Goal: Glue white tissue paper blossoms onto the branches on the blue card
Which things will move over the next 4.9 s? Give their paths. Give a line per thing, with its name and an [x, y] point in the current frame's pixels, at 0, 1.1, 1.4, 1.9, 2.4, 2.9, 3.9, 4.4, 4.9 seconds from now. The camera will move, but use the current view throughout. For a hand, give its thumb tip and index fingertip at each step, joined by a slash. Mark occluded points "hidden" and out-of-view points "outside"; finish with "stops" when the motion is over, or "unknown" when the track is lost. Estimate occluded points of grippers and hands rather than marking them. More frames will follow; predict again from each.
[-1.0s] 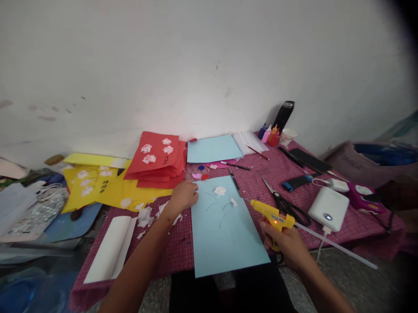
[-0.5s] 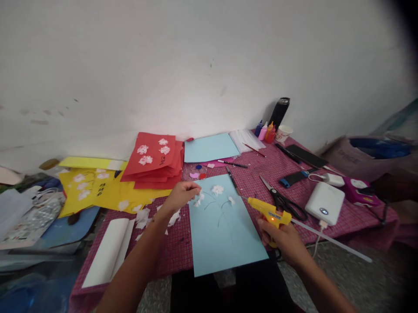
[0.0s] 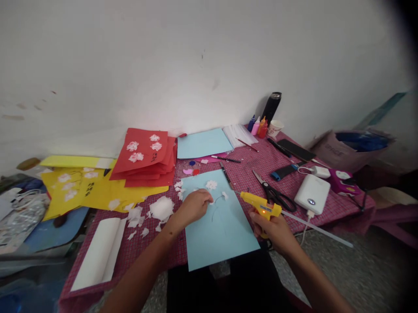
white tissue petal: [212, 203] [213, 201] [215, 200] [217, 199] [217, 198] [221, 196] hidden hidden hidden
left hand: [206, 201]/[214, 204] [210, 200]/[212, 202] [211, 197]/[214, 197] [212, 203]/[215, 202] [215, 198]/[214, 200] [219, 197]/[216, 199] [218, 197]/[219, 197] [220, 195]/[219, 196] [223, 195]/[219, 195]

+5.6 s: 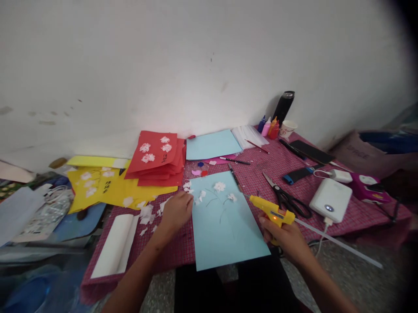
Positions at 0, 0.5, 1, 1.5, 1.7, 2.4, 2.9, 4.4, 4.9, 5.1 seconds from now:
white tissue petal: [198, 201] [207, 201] [217, 201] [221, 207] [222, 207] [228, 201] stops
white tissue petal: hidden hidden hidden hidden hidden hidden hidden [198, 200] [200, 201] [210, 211]
left hand: [193, 202]/[194, 205] [201, 192]/[201, 196] [213, 200]/[215, 202] [221, 214]/[220, 202] [221, 209]/[220, 207] [225, 202]/[223, 205] [228, 200]/[226, 203] [193, 205]/[197, 202] [199, 204]/[201, 205] [211, 210]/[213, 210]

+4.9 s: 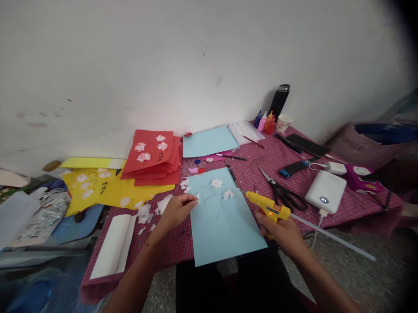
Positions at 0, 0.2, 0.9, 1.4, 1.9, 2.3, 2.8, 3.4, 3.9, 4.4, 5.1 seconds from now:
white tissue petal: [197, 198] [207, 207] [225, 207] [228, 199] [230, 196] [230, 196] [229, 197] [228, 197] [228, 197] hidden hidden
left hand: [196, 202]/[198, 202] [208, 206]/[210, 207] [224, 214]/[224, 204] [228, 207]/[227, 208] [229, 202]/[228, 204] [228, 199]/[226, 203] [228, 201]/[226, 203] [225, 201]/[226, 194] [218, 216]/[219, 212] [187, 199]/[190, 197] [195, 197]/[200, 193]

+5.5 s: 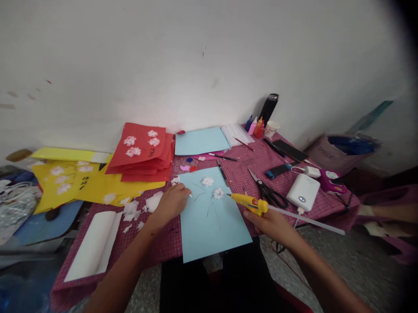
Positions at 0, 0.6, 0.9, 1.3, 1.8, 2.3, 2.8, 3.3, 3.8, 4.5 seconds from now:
yellow hot glue gun: [251, 203] [241, 205] [240, 203] [242, 203] [241, 203] [242, 202] [243, 199] [242, 196] [249, 202] [259, 196]
white tissue petal: [191, 196] [191, 196] hidden hidden hidden hidden hidden hidden hidden [203, 199]
left hand: [188, 195]/[190, 197] [189, 196]/[193, 195] [189, 195]/[192, 197] [189, 195]/[192, 196] [189, 195]/[192, 196] [189, 195]/[192, 196] [189, 195]/[192, 196] [189, 195]/[192, 196] [189, 194]/[192, 196] [204, 197]/[202, 197]
right hand: [246, 213]/[247, 219] [241, 214]/[239, 218] [240, 212]/[236, 214] [241, 211]/[238, 212] [241, 211]/[237, 212] [240, 210]/[238, 210] [241, 207]/[237, 205] [240, 204]/[236, 201] [246, 209]/[242, 207] [252, 201]/[250, 206]

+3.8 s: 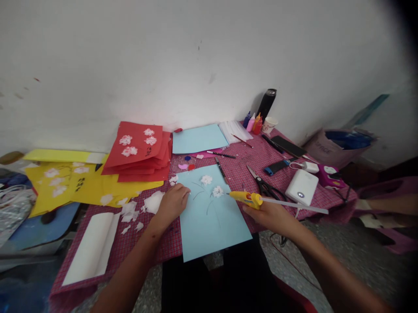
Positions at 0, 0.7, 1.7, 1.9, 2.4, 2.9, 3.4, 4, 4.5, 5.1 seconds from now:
yellow hot glue gun: [248, 199] [258, 193] [261, 195] stops
white tissue petal: hidden [202, 198] [218, 199] [219, 200] [219, 199] [220, 196] [220, 194] [220, 195] hidden hidden
left hand: [188, 193]/[191, 195] [203, 196]/[200, 196] [215, 207]/[217, 203] [218, 204]/[218, 205] [220, 203]/[219, 201] [220, 202]/[220, 205] [220, 200]/[220, 204] [218, 204]/[216, 201] [173, 190]/[174, 191] [176, 183]/[177, 187]
right hand: [245, 207]/[241, 205] [251, 199]/[249, 203] [253, 204]/[253, 210] [253, 203]/[251, 208] [253, 203]/[251, 209] [253, 203]/[250, 207] [253, 204]/[251, 209] [254, 204]/[250, 207] [253, 203]/[250, 205] [253, 204]/[252, 210]

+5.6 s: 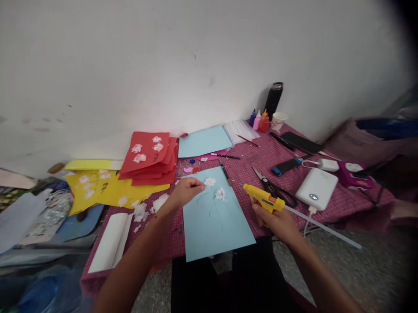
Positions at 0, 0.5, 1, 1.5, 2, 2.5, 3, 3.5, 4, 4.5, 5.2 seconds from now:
white tissue petal: [204, 188] [229, 196] [228, 197] [228, 197] [228, 196] [229, 196] [228, 195] [226, 196] hidden hidden hidden
white tissue petal: hidden hidden hidden hidden hidden hidden hidden hidden [182, 186] [192, 184] [228, 193]
left hand: [204, 188]/[205, 190] [231, 195]/[230, 197] [227, 195]/[227, 198] [226, 195]/[228, 197] [228, 198]/[231, 196] [226, 196]/[229, 197] [226, 196]/[228, 197] [185, 188]/[187, 186] [180, 188]/[182, 189] [193, 186]/[195, 188] [230, 189]/[229, 192]
right hand: [255, 206]/[254, 210] [257, 205]/[258, 212] [259, 205]/[262, 216] [258, 206]/[259, 213] [257, 205]/[260, 214] [258, 205]/[260, 215] [257, 205]/[258, 214] [257, 206]/[255, 209] [257, 206]/[258, 214] [256, 206]/[257, 213] [260, 204]/[261, 215]

